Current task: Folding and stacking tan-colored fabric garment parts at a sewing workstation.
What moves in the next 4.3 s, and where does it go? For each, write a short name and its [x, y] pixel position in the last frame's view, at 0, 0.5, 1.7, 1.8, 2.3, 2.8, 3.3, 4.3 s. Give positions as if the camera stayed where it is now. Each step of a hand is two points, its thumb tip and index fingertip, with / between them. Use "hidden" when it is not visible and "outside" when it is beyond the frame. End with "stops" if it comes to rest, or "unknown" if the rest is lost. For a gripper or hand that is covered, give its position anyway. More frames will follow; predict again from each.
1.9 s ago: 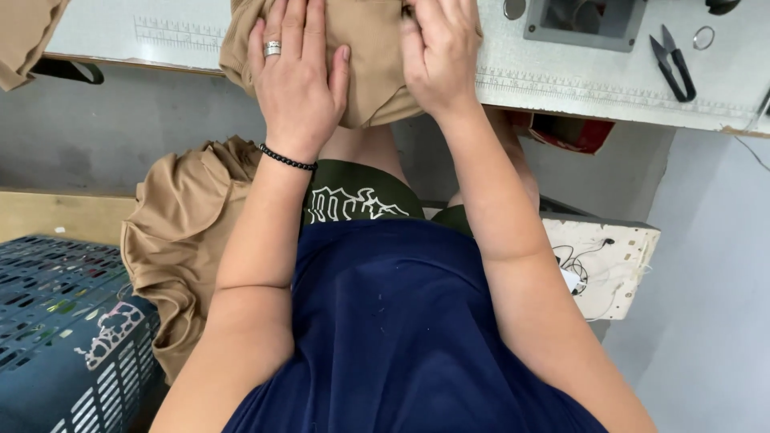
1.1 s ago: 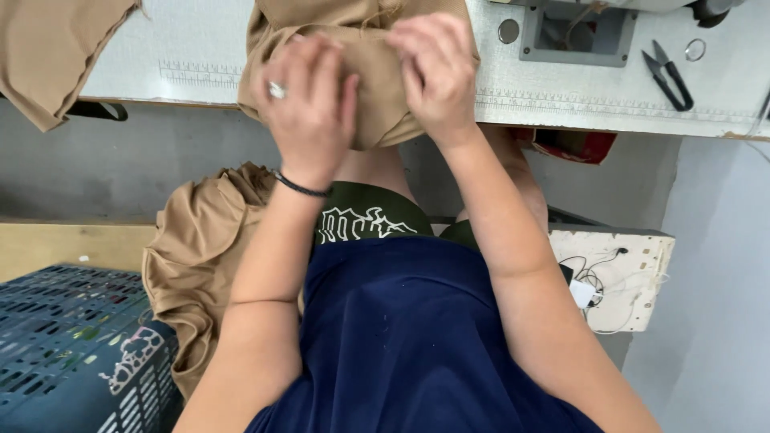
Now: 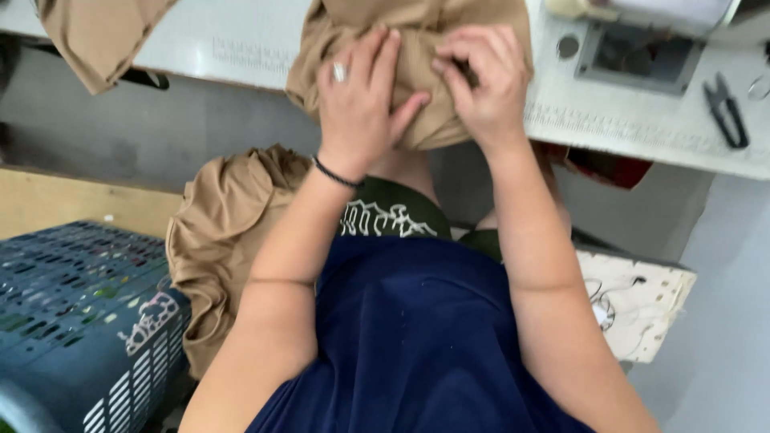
small tan fabric piece: [415, 90] [417, 94] [415, 77] [411, 73] [415, 63] [409, 71] [411, 77] [412, 106]
large tan garment: [415, 14] [315, 30] outside outside outside outside outside hidden
left hand: [429, 92]/[392, 33] [387, 68]/[388, 39] [409, 80]/[376, 25] [409, 77]/[375, 23] [409, 66]/[375, 17] [389, 61]/[361, 21] [356, 47]/[350, 37] [350, 41]/[348, 53]
right hand: [435, 55]/[442, 53] [454, 47]/[462, 50] [458, 39]/[437, 27] [458, 31]/[435, 19] [440, 32]/[448, 25] [455, 23]/[462, 27] [455, 18]/[463, 25] [477, 69]/[482, 41]

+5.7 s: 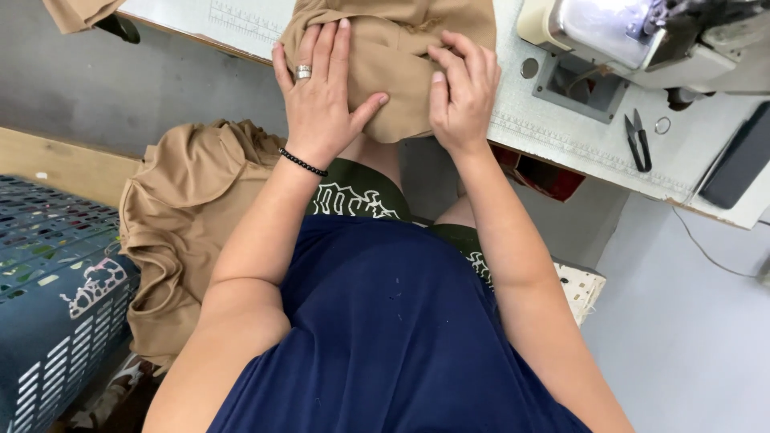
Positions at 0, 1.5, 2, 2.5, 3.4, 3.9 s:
small tan fabric piece: [387, 84] hidden hidden hidden [391, 54] [391, 47]
large tan garment: [403, 12] [467, 51] [467, 51] [467, 51] [399, 9] [401, 13]
right hand: [440, 72]/[431, 51] [435, 87]/[455, 59] [431, 129]/[414, 133] [424, 140]/[423, 138] [444, 46]/[432, 36] [436, 29]/[444, 16]

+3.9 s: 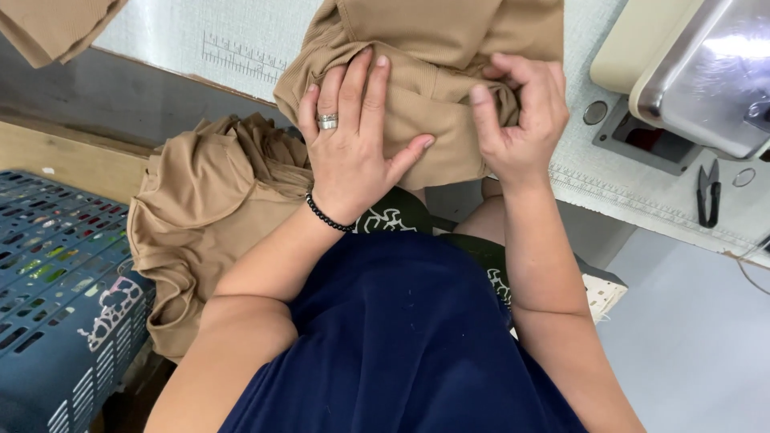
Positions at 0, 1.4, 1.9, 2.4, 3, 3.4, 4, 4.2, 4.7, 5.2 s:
small tan fabric piece: [423, 132] [412, 260] [412, 260] [412, 260] [405, 191] [399, 178] [416, 285] [408, 307] [404, 355] [495, 343]
large tan garment: [439, 34] [418, 162] stops
left hand: [435, 135]/[382, 62] [346, 190]/[336, 175] [355, 176]/[344, 168] unknown
right hand: [483, 83]/[495, 66] [762, 395]/[755, 399] unknown

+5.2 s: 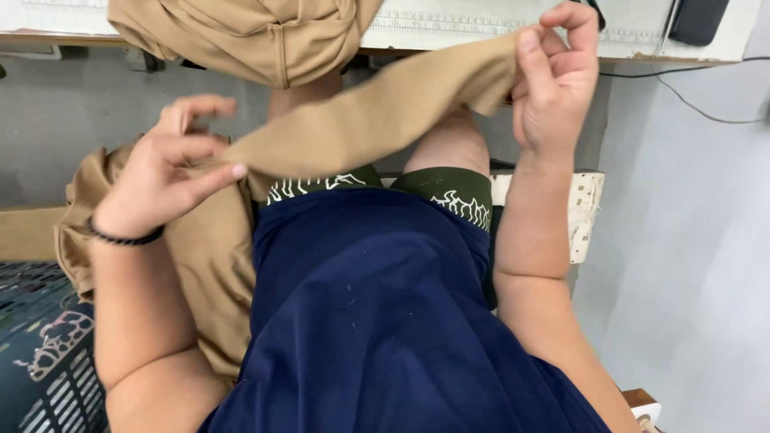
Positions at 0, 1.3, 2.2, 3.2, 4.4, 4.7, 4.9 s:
small tan fabric piece: [373, 118] [438, 105] [304, 83] outside outside stops
left hand: [241, 172]/[225, 173] [353, 112]/[332, 107] [201, 57]/[180, 28] outside outside outside outside
right hand: [523, 35]/[550, 26] [529, 64]/[526, 67] [386, 38]/[383, 45] outside outside outside outside

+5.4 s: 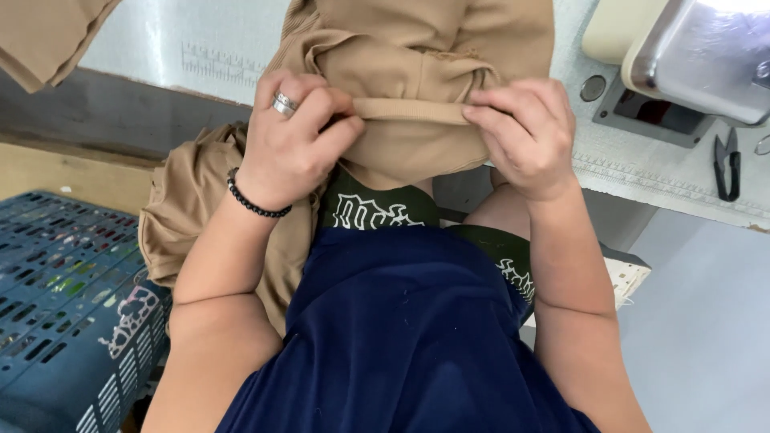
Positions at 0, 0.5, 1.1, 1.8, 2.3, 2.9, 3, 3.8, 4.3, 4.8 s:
small tan fabric piece: [411, 138] [406, 145] [418, 230] [382, 212] [390, 130] [407, 130] [409, 130] [418, 228] [435, 190] [425, 213]
left hand: [337, 98]/[353, 120] [325, 105]/[335, 117] [374, 302]/[393, 291] [327, 180]/[320, 184] [280, 75]/[279, 57] [405, 111]/[377, 43] [406, 111]/[378, 44] [386, 200]/[381, 194] [430, 226]/[396, 226] [308, 183]/[314, 196]
right hand: [473, 106]/[471, 108] [475, 107]/[466, 116] [506, 168]/[501, 161] [446, 219]/[457, 194] [474, 70]/[485, 64] [451, 103]/[446, 59] [457, 102]/[449, 60] [466, 220]/[454, 237] [433, 232]/[447, 201] [524, 226]/[538, 216]

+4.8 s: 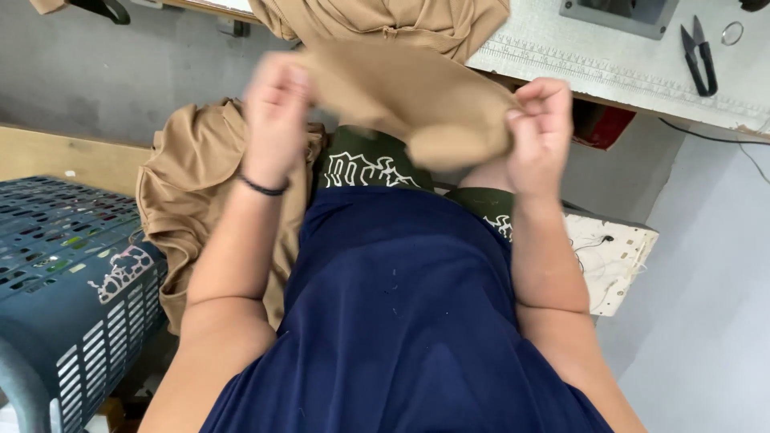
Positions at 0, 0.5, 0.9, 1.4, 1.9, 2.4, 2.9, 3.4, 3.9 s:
small tan fabric piece: [415, 102] [394, 22] [369, 6] [381, 3] [403, 27] [394, 28] [390, 31] [377, 21] outside
large tan garment: [385, 18] [385, 18] [385, 18] [385, 18] [385, 18] [385, 18] [385, 18] outside outside
left hand: [301, 70]/[308, 92] outside [386, 12]/outside outside outside outside outside outside outside
right hand: [514, 115]/[525, 98] outside [386, 16]/outside outside [514, 19]/[542, 10] [500, 2]/outside outside outside outside

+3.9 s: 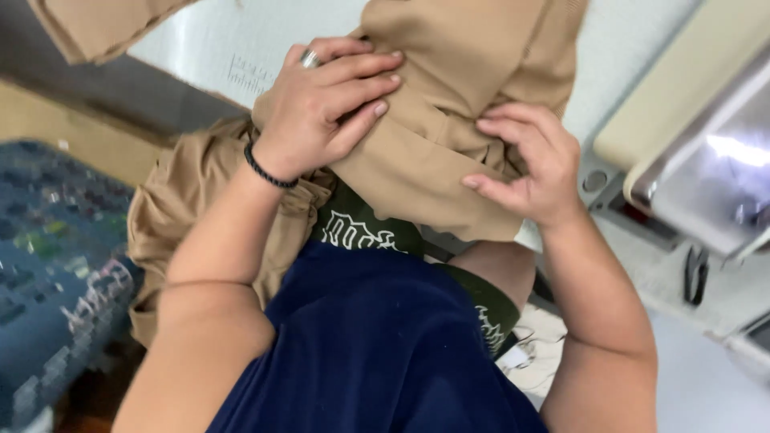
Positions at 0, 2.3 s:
small tan fabric piece: [409, 174] [378, 159]
large tan garment: [475, 58] [478, 166]
right hand: [463, 177]/[482, 123] [487, 204]/[497, 210]

